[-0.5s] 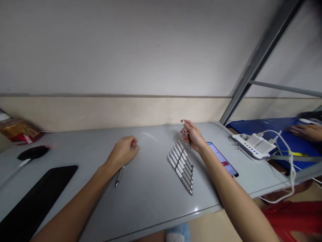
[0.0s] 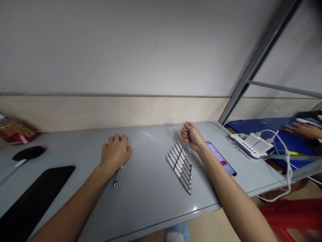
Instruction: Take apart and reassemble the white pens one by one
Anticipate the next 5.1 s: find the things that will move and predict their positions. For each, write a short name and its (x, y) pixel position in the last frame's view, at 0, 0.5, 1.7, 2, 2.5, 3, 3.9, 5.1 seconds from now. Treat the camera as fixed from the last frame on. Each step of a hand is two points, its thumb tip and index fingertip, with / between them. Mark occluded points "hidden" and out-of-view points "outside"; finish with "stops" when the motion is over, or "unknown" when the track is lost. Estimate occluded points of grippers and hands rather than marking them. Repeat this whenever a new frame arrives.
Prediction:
white pen with grey grip: (187, 137) (188, 150) hidden hidden hidden hidden hidden (191, 150)
bunch of white pens: (180, 165) (180, 165) (180, 167) (180, 168) (177, 161) (176, 161) (176, 156) (176, 156)
left hand: (128, 145)/(126, 141) (127, 149)/(125, 151) (131, 149)/(130, 151) stops
right hand: (183, 124)/(183, 124) (183, 140)/(182, 137) (171, 163)/(174, 135) (170, 168)/(171, 140) (167, 151)/(175, 138) (166, 160)/(172, 139) (182, 143)/(180, 136) (182, 143)/(182, 136)

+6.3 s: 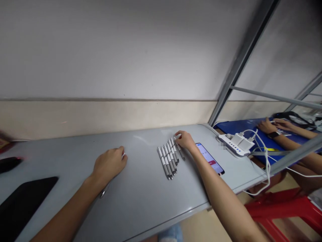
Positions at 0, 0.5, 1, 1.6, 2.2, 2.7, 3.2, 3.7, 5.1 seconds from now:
white pen with grey grip: (104, 191) (104, 191) (104, 191) (104, 191) (104, 191) (104, 191) (104, 191) (104, 191) (146, 145)
left hand: (124, 155)/(122, 157) (123, 155)/(123, 157) (123, 155)/(122, 158) (124, 155)/(123, 157) (124, 155)/(123, 157) (124, 155)/(123, 157) (124, 155)/(123, 158) (126, 156)/(124, 157) (136, 150)/(136, 157)
right hand: (178, 140)/(175, 136) (177, 141)/(174, 139) (172, 144)/(173, 137) (168, 148)/(171, 137) (166, 151)/(169, 138) (163, 156)/(167, 136) (163, 150)/(168, 136) (174, 138)/(174, 133) (156, 146)/(154, 143)

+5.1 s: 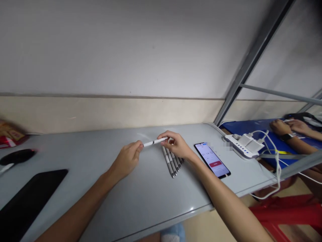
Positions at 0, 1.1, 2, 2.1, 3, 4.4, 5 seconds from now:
white pen with grey grip: (151, 143) (150, 149) (153, 144) (152, 145) (150, 146) (149, 147) (173, 141)
left hand: (141, 147)/(141, 154) (145, 150)/(144, 155) (142, 148)/(148, 147) (144, 149)/(148, 148) (144, 149)/(146, 150) (139, 148)/(140, 152) (138, 147)/(142, 145)
right hand: (161, 143)/(159, 141) (161, 149)/(157, 148) (166, 142)/(161, 141) (165, 144)/(159, 142) (161, 144)/(161, 147) (158, 145)/(161, 153) (174, 128)/(173, 125)

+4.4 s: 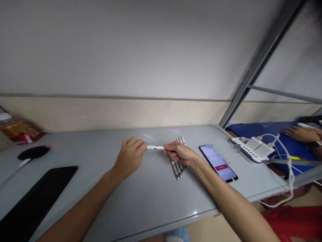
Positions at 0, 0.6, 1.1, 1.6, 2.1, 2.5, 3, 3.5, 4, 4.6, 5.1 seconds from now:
white pen with grey grip: (153, 147) (178, 142) (176, 145) (175, 145) (174, 145) (175, 145) (175, 145) (175, 144) (175, 145) (173, 146) (169, 163)
left hand: (144, 148)/(144, 152) (143, 147)/(146, 146) (142, 149)/(147, 147) (146, 152)/(147, 149) (151, 152)/(144, 150) (150, 153)/(145, 149) (149, 149)/(145, 147) (146, 147)/(143, 146) (143, 147)/(142, 146) (143, 146)/(142, 143) (142, 147)/(142, 143)
right hand: (163, 145)/(166, 154) (179, 129)/(177, 126) (176, 131)/(175, 129) (174, 132)/(172, 128) (173, 132)/(172, 128) (174, 132)/(172, 128) (175, 131)/(175, 130) (176, 131)/(175, 129) (176, 131)/(175, 130) (173, 132)/(170, 133) (161, 150)/(161, 148)

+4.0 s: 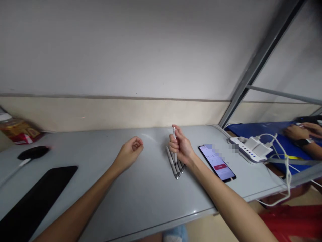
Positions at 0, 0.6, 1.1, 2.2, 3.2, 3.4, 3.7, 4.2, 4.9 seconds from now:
white pen with grey grip: (175, 145) (172, 146) (168, 162) hidden hidden hidden hidden hidden hidden
bunch of white pens: (176, 162) (176, 162) (176, 162) (175, 159) (169, 153) (167, 145) (172, 142) (171, 144) (169, 145)
left hand: (143, 147)/(141, 146) (142, 146)/(142, 143) (141, 146)/(142, 143) (145, 146)/(144, 147) (146, 147)/(145, 149) (147, 147)/(146, 150) (148, 147)/(147, 150) (148, 149)/(147, 152) (149, 150)/(148, 153)
right hand: (175, 131)/(174, 130) (172, 132)/(170, 133) (160, 150)/(161, 148) (168, 160)/(167, 138) (170, 158)/(161, 148) (169, 151)/(162, 141) (167, 143)/(171, 133) (168, 141)/(174, 131) (164, 145)/(169, 132)

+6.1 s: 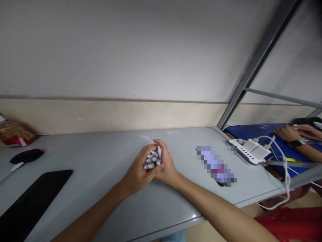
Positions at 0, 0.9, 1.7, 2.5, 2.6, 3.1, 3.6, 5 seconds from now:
bunch of white pens: (153, 159) (153, 160) (145, 156) (143, 156) (142, 156) (140, 168) (134, 170) (138, 173)
white pen with grey grip: hidden hidden hidden hidden hidden (150, 167) (154, 164) (161, 145)
left hand: (160, 163)/(160, 150) (161, 162)/(161, 155) (159, 161)/(154, 156) (155, 155)/(153, 152) (154, 154)/(153, 153) (151, 157)/(153, 157) (144, 154)/(139, 152) (149, 160)/(157, 150)
right hand: (148, 168)/(155, 141) (151, 165)/(152, 145) (138, 179)/(152, 138) (136, 185)/(141, 145) (137, 180)/(144, 142) (143, 168)/(146, 150) (147, 165)/(151, 147) (165, 140)/(169, 138)

